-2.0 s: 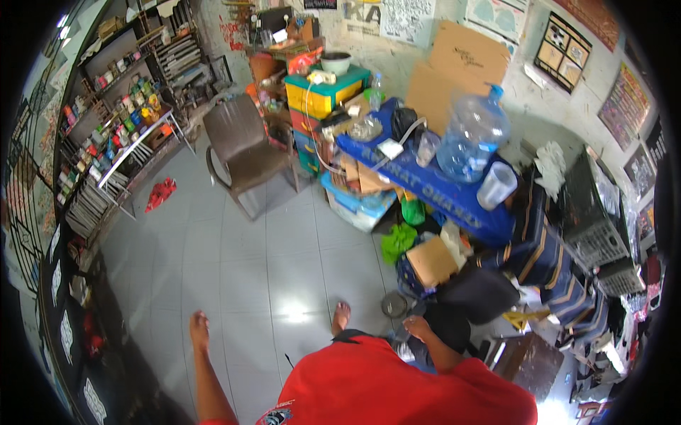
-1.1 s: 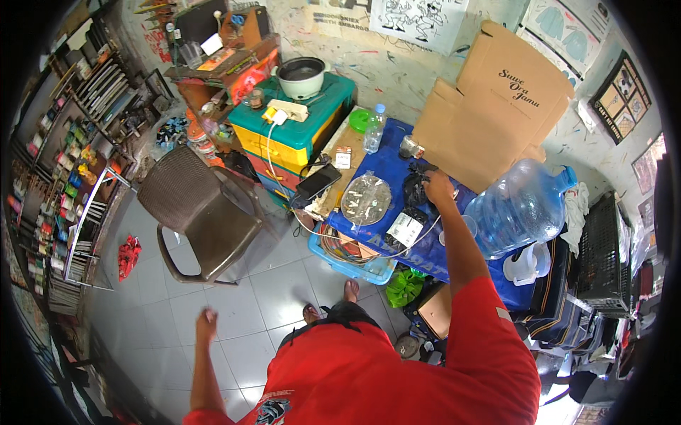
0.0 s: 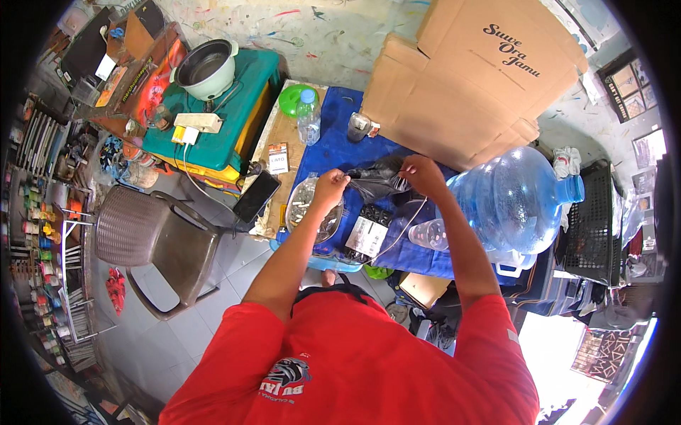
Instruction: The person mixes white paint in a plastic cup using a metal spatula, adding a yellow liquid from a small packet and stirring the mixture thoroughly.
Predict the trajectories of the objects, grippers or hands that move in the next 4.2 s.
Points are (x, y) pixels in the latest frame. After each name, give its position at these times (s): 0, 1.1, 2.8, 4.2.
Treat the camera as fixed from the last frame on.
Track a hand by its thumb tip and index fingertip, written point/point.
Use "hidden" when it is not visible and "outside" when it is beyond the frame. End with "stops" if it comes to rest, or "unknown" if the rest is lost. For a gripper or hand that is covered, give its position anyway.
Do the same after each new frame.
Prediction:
black plastic bag: (378, 177) (396, 182) (374, 149) (406, 129)
clear plastic jar of white paint: hidden (394, 176) (346, 146) (198, 409)
clear round jar lid: hidden hidden (313, 111) (185, 413)
left hand: (352, 177)/(348, 180) (384, 194)/(390, 158) (335, 150)/(315, 85) (198, 418)/(175, 406)
right hand: (399, 176)/(403, 173) (405, 174)/(396, 163) (399, 152)/(386, 137) (244, 309)/(242, 281)

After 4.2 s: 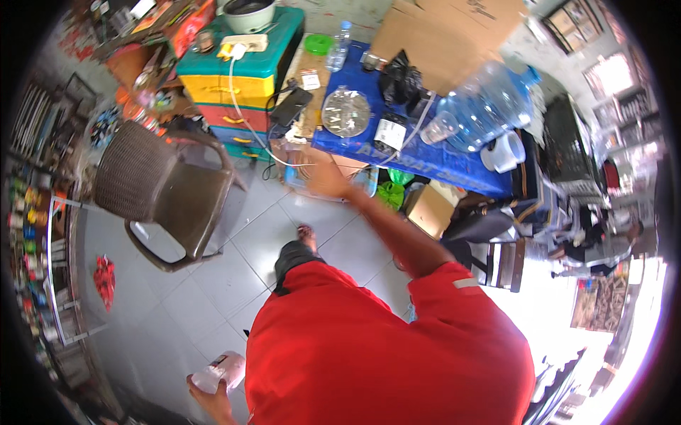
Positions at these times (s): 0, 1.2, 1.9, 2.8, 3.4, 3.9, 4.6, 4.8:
clear plastic jar of white paint: (220, 373) (98, 388) (63, 369) (47, 345) (33, 307) (28, 293) hidden hidden
clear round jar lid: (204, 381) (95, 390) (81, 391) (76, 369) (58, 307) (57, 297) (44, 293) (44, 293)
left hand: (222, 385)/(189, 375) (114, 394)/(90, 378) (83, 402)/(81, 386) (80, 376)/(79, 364) (60, 314)/(62, 308) (58, 300)/(65, 297) (42, 309)/(42, 303) (35, 316)/(33, 311)
right hand: (294, 187)/(294, 155) (128, 388)/(102, 369) (82, 375)/(67, 360) (64, 350)/(54, 328) (47, 314)/(42, 296) (40, 304)/(36, 284) (37, 304)/(33, 286) (36, 316)/(34, 304)

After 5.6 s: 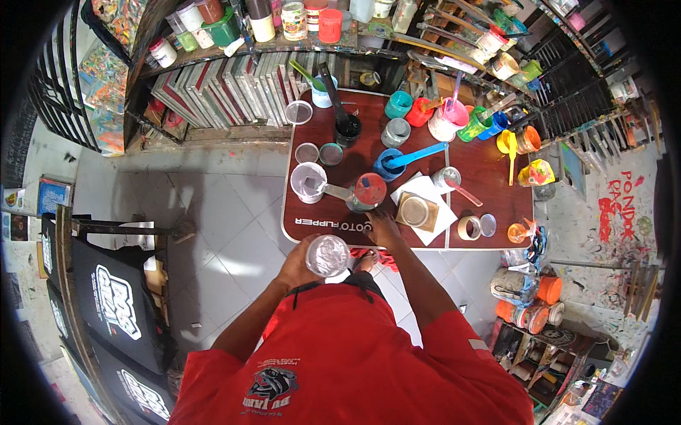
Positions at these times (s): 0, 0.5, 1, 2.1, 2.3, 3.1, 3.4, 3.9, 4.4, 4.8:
clear plastic jar of white paint: (327, 257) (354, 239) (359, 221) (351, 221) (351, 221) (351, 221) (351, 221) (351, 221) (355, 218) (361, 232)
plastic mixing cup with whitish paint: (309, 182) (309, 182) (309, 182) (311, 182) (311, 191) (305, 200) (308, 206) (314, 211) stops
long metal spatula: (331, 189) (331, 189) (331, 189) (334, 191) (337, 205) (407, 287) (447, 322) (445, 307) (425, 280) (412, 258)
jar of gray paint with red lid: (367, 192) (363, 170) stops
left hand: (332, 275)/(323, 237) (353, 256)/(344, 224) (363, 240)/(350, 208) (321, 201)/(305, 177) (316, 209)/(305, 189) (301, 199)/(285, 178) (304, 197)/(284, 176) (313, 234)/(302, 218) (362, 233)/(343, 205) (360, 244)/(346, 215)
right hand: (365, 231)/(365, 208) (375, 228)/(376, 213) (387, 260)/(390, 248) (334, 199)/(342, 190) (330, 210)/(336, 202) (407, 290)/(411, 280) (445, 334)/(448, 322) (459, 351)/(459, 336) (450, 315)/(451, 303) (429, 277)/(430, 260)

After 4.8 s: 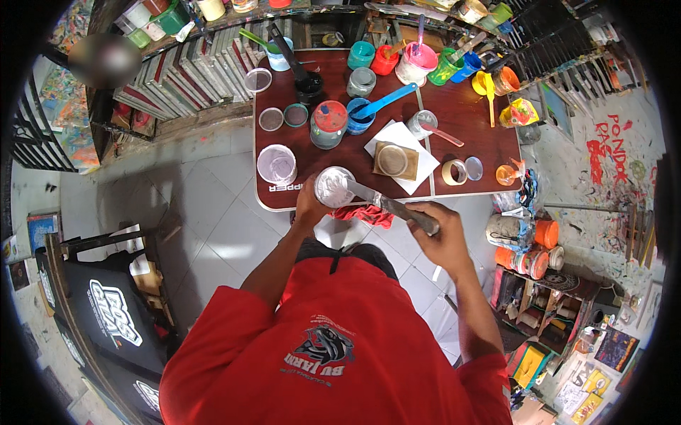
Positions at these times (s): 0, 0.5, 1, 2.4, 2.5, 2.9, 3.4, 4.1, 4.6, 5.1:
clear plastic jar of white paint: (334, 188) (348, 200) (315, 199) (273, 178) (277, 183) (271, 188) (266, 187) (249, 177) (237, 173) (228, 170)
long metal spatula: (387, 204) (398, 185) (355, 184) (336, 171) (337, 169) (340, 168) stops
left hand: (338, 202)/(318, 174) (328, 208)/(314, 180) (289, 192)/(248, 177) (268, 163)/(206, 153) (269, 165)/(211, 156) (275, 175)/(211, 168) (273, 191)/(227, 179) (255, 190)/(217, 173) (252, 183)/(214, 170) (248, 179)/(211, 166)
right hand: (411, 223)/(409, 205) (455, 203)/(456, 190) (424, 215)/(419, 215) (387, 210)/(384, 198) (391, 209)/(390, 196) (398, 207)/(395, 187) (396, 199)/(398, 199) (384, 191)/(381, 191) (387, 193)/(384, 191) (373, 188)/(377, 188)

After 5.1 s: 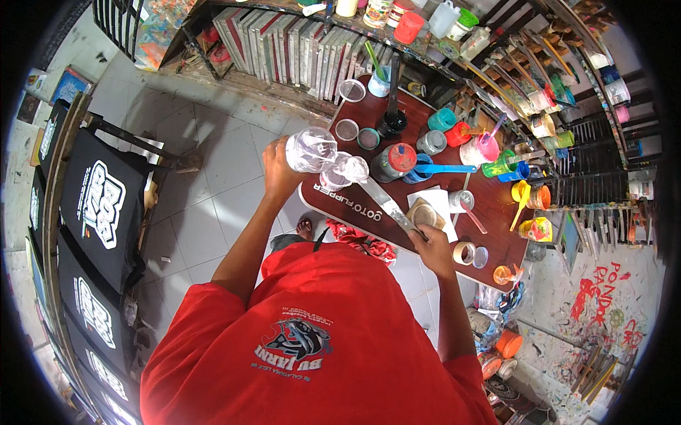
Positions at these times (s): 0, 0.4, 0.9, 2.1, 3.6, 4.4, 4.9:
clear plastic jar of white paint: (311, 151) (306, 149) (301, 152) (310, 154) (302, 155) (356, 227) (390, 214)
long metal spatula: (387, 204) (379, 190) (366, 187) (371, 199) (367, 202) (379, 193) (379, 192)
left hand: (311, 168)/(288, 138) (310, 166)/(289, 137) (307, 171)/(287, 140) (313, 173)/(291, 140) (308, 178)/(290, 148) (348, 241)/(340, 210) (386, 230)/(377, 198)
right hand: (411, 232)/(412, 234) (401, 213)/(412, 212) (389, 199)/(392, 196) (391, 233)/(397, 219) (384, 243)/(389, 230) (403, 219)/(404, 204) (406, 213)/(403, 199)

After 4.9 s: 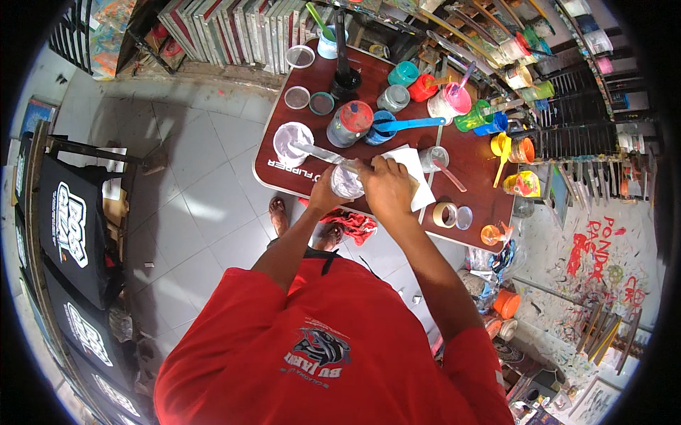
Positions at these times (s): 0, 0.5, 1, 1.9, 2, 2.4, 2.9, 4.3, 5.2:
clear plastic jar of white paint: (347, 181) (348, 174) (348, 174) (348, 174) (348, 174) (348, 174) (348, 174) (349, 176) (401, 196)
long metal spatula: (332, 157) (326, 169) (331, 184) (337, 188) (342, 195) (353, 190) (345, 196) (388, 191) (432, 225)
left hand: (353, 199)/(338, 166) (304, 173)/(269, 145) (309, 163)/(293, 138) (309, 164)/(291, 137) (309, 164)/(291, 137) (309, 164)/(292, 136) (310, 165)/(292, 138) (342, 202)/(333, 162) (363, 193)/(359, 153)
right hand: (366, 177)/(361, 162) (357, 194)/(353, 177) (368, 224)/(357, 201) (370, 220)/(364, 227) (375, 228)/(368, 235) (383, 225)/(379, 222) (377, 240)/(368, 218) (436, 227)/(421, 232) (464, 264)/(460, 256)

